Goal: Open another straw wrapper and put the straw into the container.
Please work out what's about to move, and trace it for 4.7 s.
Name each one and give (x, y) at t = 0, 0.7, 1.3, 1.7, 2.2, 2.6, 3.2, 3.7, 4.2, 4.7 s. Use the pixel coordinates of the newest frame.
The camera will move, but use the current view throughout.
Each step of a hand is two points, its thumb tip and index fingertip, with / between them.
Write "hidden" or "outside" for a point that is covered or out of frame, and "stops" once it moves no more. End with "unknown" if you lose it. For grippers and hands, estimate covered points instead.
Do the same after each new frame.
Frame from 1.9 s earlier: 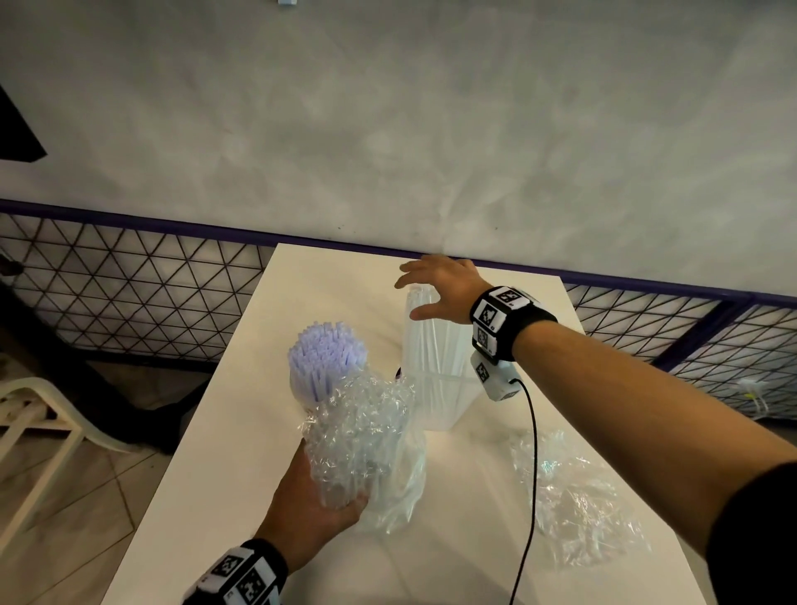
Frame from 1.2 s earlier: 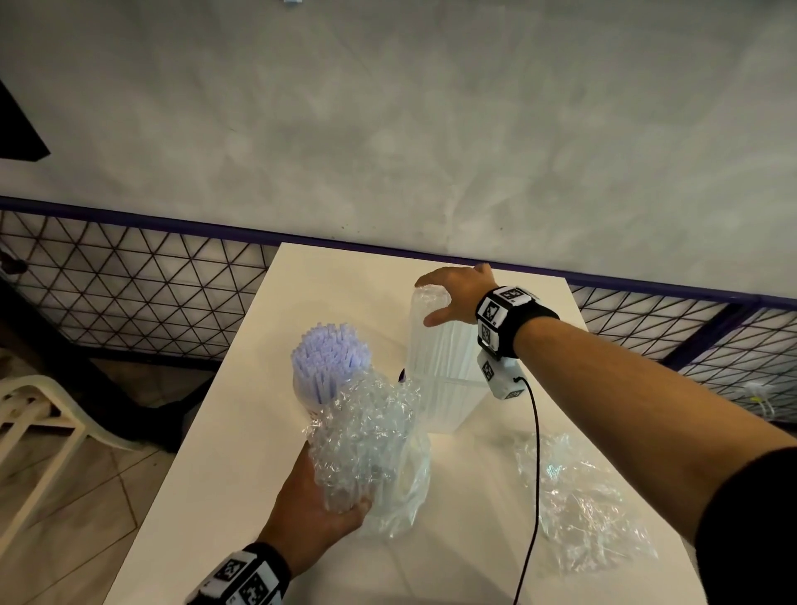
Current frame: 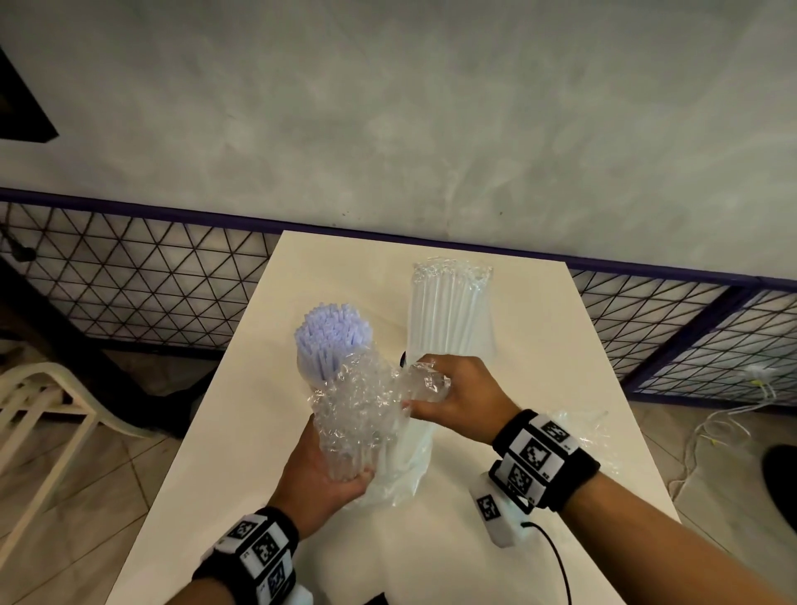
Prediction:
bunch of wrapped clear straws: (417, 399) (426, 385) (515, 223) (465, 314) hidden hidden hidden hidden hidden hidden
right hand: (397, 405)/(409, 387) (412, 383)/(411, 372) (523, 176)/(528, 171) (458, 266)/(477, 263) (441, 303)/(465, 232) (440, 311)/(443, 261) (415, 372)/(385, 347) (400, 412)/(411, 391) (391, 424)/(394, 401) (400, 398)/(405, 391)

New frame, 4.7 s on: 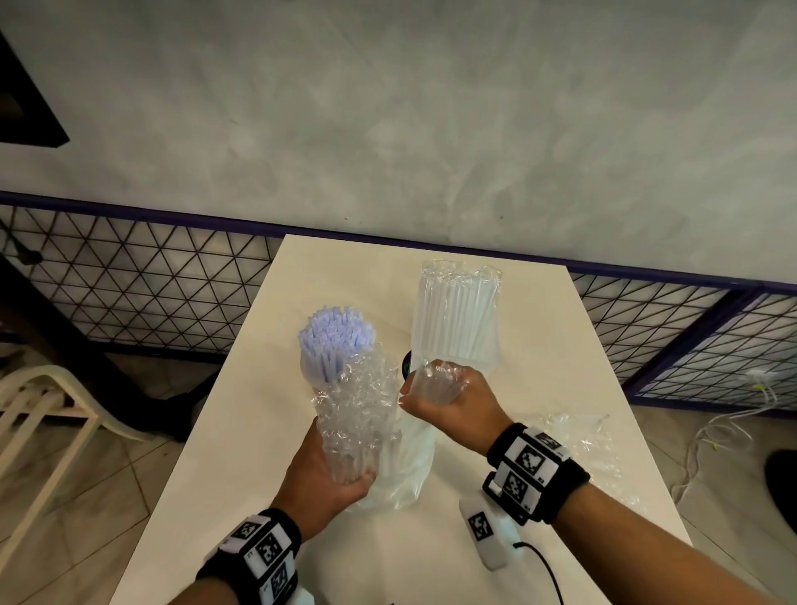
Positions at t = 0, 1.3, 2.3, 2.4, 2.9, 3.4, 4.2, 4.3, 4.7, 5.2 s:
bunch of wrapped clear straws: hidden hidden hidden hidden hidden hidden (405, 389) (404, 394) (417, 405) (433, 363)
right hand: (404, 399)/(409, 393) (429, 294)/(459, 224) (449, 314)/(435, 259) (457, 306)/(438, 260) (449, 308)/(455, 259) (421, 311)/(422, 263) (392, 405)/(393, 369) (391, 407)/(390, 371) (394, 419)/(396, 387) (413, 353)/(422, 349)

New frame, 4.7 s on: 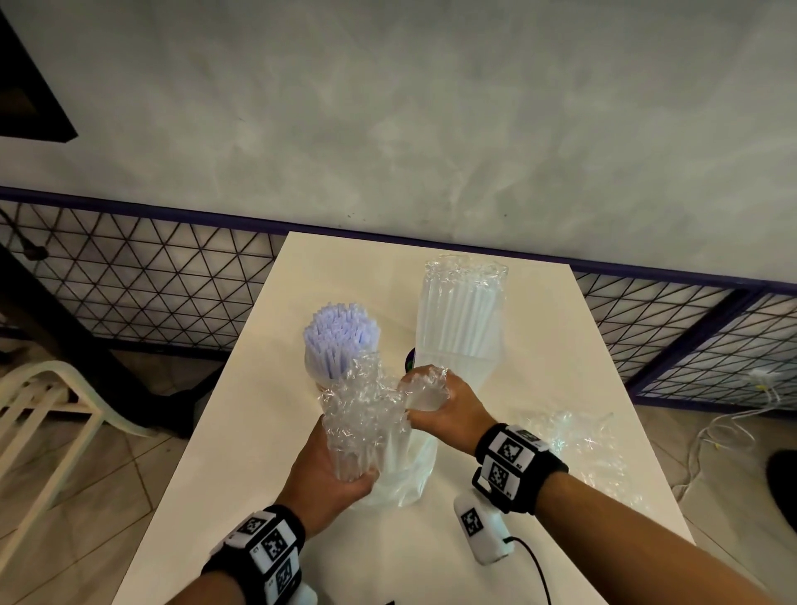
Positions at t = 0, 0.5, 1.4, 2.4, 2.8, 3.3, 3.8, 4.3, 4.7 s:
plastic bag of wrapped clear straws: (374, 430) (372, 429) (371, 428) (370, 428) (369, 427) (370, 427) (369, 427) (370, 436) (367, 446)
bunch of wrapped clear straws: (421, 402) (437, 360) hidden hidden hidden hidden hidden hidden hidden
left hand: (376, 472)/(359, 420) (376, 474)/(357, 428) (376, 474)/(357, 428) (374, 473)/(356, 430) (374, 474)/(356, 431) (374, 472)/(357, 431) (375, 474)/(355, 431) (374, 480)/(359, 441) (374, 488)/(361, 453)
right hand: (398, 416)/(400, 384) (418, 350)/(427, 346) (436, 289)/(478, 220) (462, 299)/(459, 259) (438, 302)/(429, 268) (462, 306)/(457, 262) (448, 291)/(436, 285) (410, 408)/(366, 350) (393, 410)/(385, 378)

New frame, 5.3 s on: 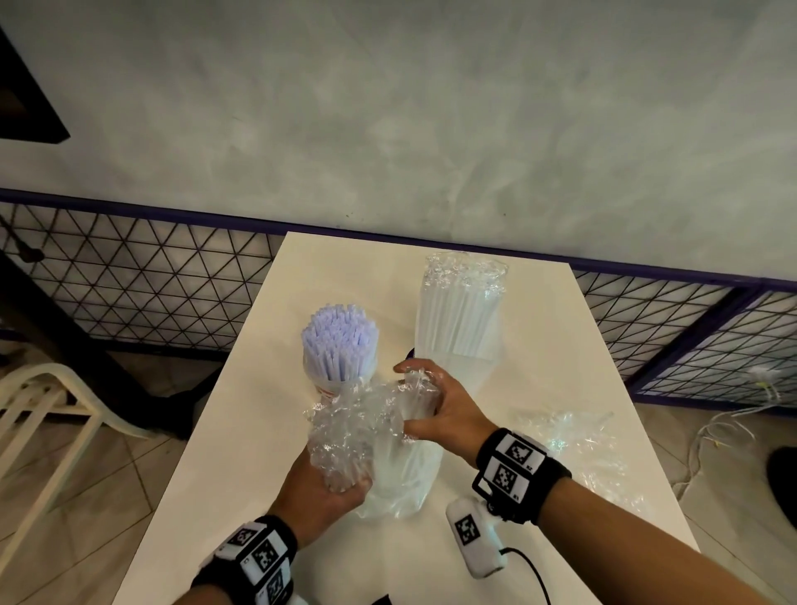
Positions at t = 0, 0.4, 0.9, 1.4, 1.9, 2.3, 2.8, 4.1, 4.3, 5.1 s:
bunch of wrapped clear straws: (411, 409) (414, 410) (418, 406) (474, 296) (459, 301) hidden hidden hidden hidden hidden
left hand: (372, 487)/(361, 452) (367, 487)/(351, 483) (364, 486)/(348, 486) (369, 482)/(362, 452) (363, 484)/(340, 487) (364, 483)/(347, 473) (363, 485)/(344, 487) (370, 483)/(358, 456) (370, 482)/(358, 448) (368, 483)/(358, 457)
right hand: (396, 431)/(395, 375) (392, 422)/(395, 388) (396, 410)/(403, 385) (459, 281)/(462, 265) (435, 293)/(453, 271) (428, 294)/(444, 237) (443, 288)/(431, 258) (404, 468)/(402, 370) (387, 439)/(386, 361) (390, 417)/(391, 398)

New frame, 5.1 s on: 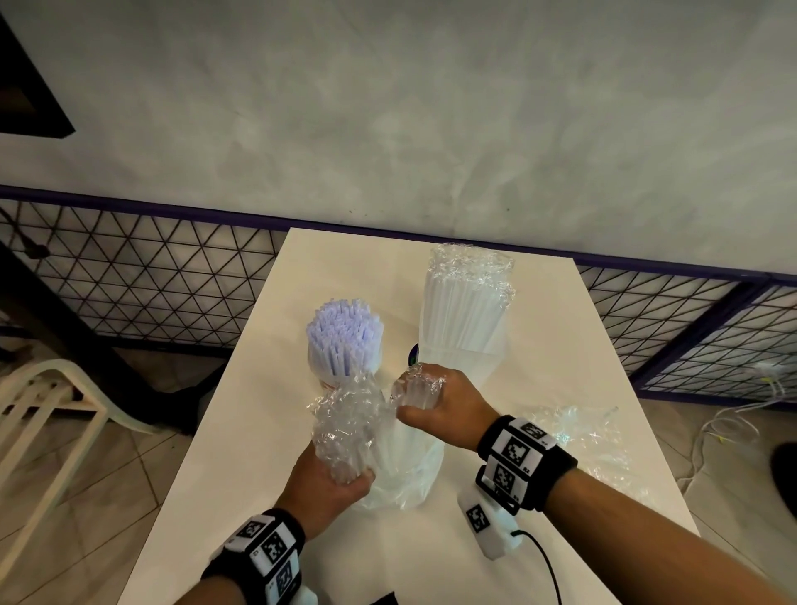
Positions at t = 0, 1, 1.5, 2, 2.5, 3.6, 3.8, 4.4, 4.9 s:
bunch of wrapped clear straws: (413, 405) (513, 235) hidden hidden hidden hidden hidden hidden hidden
left hand: (373, 477)/(363, 451) (373, 478)/(365, 453) (375, 475)/(350, 478) (379, 476)/(349, 483) (376, 476)/(336, 489) (382, 492)/(371, 437) (396, 497)/(377, 428) (384, 463)/(369, 424) (384, 464)/(370, 430)
right hand: (395, 411)/(396, 392) (504, 210)/(504, 197) (449, 273)/(486, 206) (428, 290)/(419, 249) (441, 310)/(444, 267) (403, 471)/(372, 401) (385, 479)/(369, 421) (386, 442)/(386, 419) (387, 437)/(390, 418)

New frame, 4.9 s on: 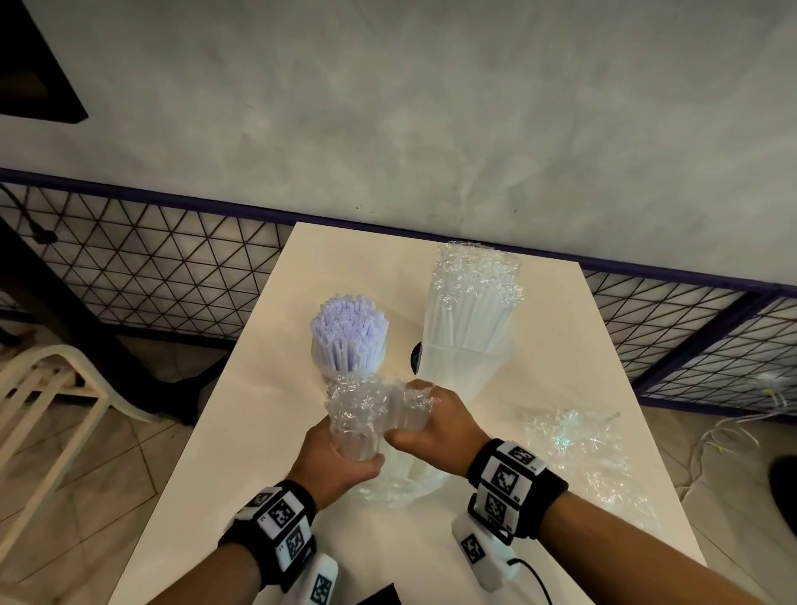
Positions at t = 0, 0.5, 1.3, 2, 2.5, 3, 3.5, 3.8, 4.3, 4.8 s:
bunch of wrapped clear straws: (408, 414) (413, 417) (429, 411) (503, 246) (488, 271) hidden hidden hidden hidden hidden
right hand: (389, 434)/(392, 415) (381, 434)/(395, 423) (405, 422)/(401, 415) (483, 227)/(494, 219) (462, 261)/(474, 251) (440, 301)/(471, 200) (457, 270)/(453, 234) (454, 312)/(457, 277) (452, 316)/(458, 274) (383, 442)/(382, 412)

